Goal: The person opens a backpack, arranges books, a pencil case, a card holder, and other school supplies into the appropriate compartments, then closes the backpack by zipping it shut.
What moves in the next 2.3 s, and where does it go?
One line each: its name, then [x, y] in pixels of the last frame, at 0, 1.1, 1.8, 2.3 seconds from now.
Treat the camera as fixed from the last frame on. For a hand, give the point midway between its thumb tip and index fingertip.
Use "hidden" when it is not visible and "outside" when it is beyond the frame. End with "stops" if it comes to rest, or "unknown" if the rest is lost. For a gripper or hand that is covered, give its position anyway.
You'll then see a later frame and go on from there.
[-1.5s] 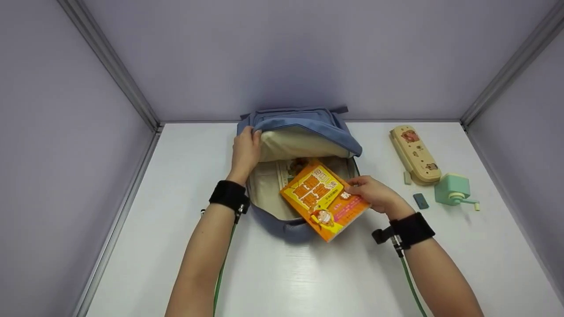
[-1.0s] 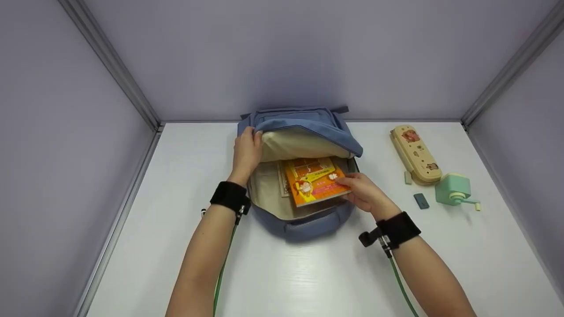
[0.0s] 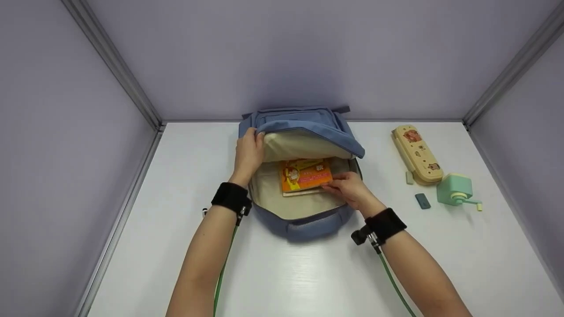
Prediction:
right hand: [328, 179] [326, 171] [342, 132] [341, 145]

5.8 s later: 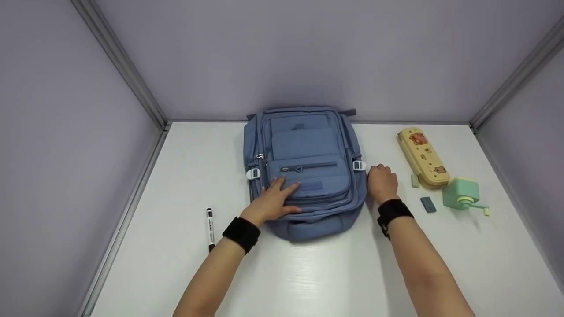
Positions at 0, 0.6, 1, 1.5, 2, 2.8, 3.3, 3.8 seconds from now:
right hand: [373, 174] [371, 180] [373, 195] [372, 205] [370, 215] [342, 225] [323, 229] [324, 222]

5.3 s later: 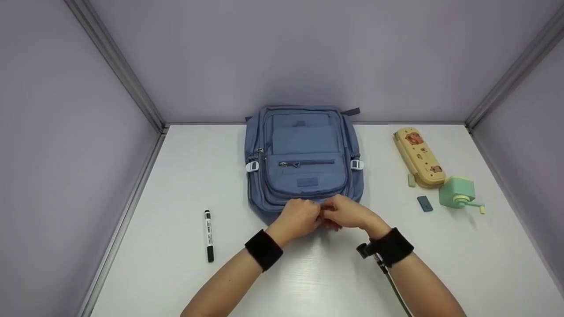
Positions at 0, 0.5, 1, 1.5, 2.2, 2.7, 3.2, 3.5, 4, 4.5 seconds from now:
left hand: [317, 215] [311, 217] [317, 212] [312, 215] [279, 217] [263, 214] [245, 205] [249, 205] [255, 206] [247, 198]
right hand: [322, 216] [323, 204] [324, 199] [325, 200] [326, 201] [326, 203] [329, 204] [326, 205] [303, 205] [304, 207]

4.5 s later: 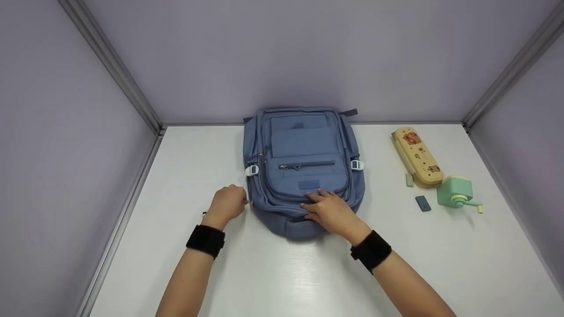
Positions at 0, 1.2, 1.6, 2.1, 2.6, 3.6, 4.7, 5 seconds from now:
blue backpack: [304, 172] [304, 175] [305, 175] [305, 175] [305, 175] [305, 185] stops
left hand: [247, 201] [242, 177] [242, 175] [244, 167] [260, 158] [256, 165] [259, 172] [257, 178]
right hand: [304, 210] [306, 215] [307, 215] [307, 212] [319, 198] [311, 206] [310, 200] unknown

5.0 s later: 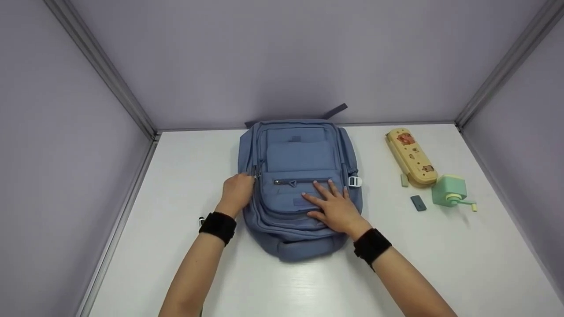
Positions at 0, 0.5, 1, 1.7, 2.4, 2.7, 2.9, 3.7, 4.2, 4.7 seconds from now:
left hand: [253, 181] [252, 191] [253, 200] [259, 211] [288, 217] [294, 216] [291, 212] [295, 209] [288, 207] [285, 212]

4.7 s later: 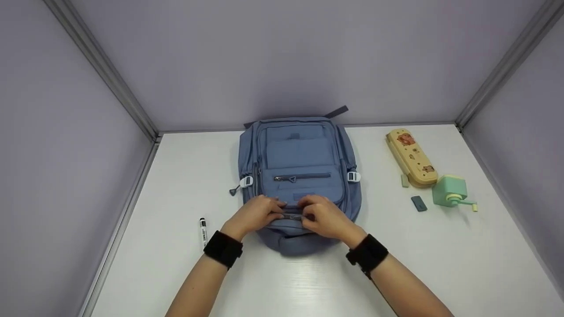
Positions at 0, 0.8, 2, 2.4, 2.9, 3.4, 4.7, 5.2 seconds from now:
left hand: [286, 213] [284, 214] [281, 218] [282, 218] [289, 217] [299, 216] [301, 220] [298, 223]
right hand: [305, 218] [339, 218] [357, 189] [355, 178] [353, 186] [356, 189] [354, 189] [356, 175]

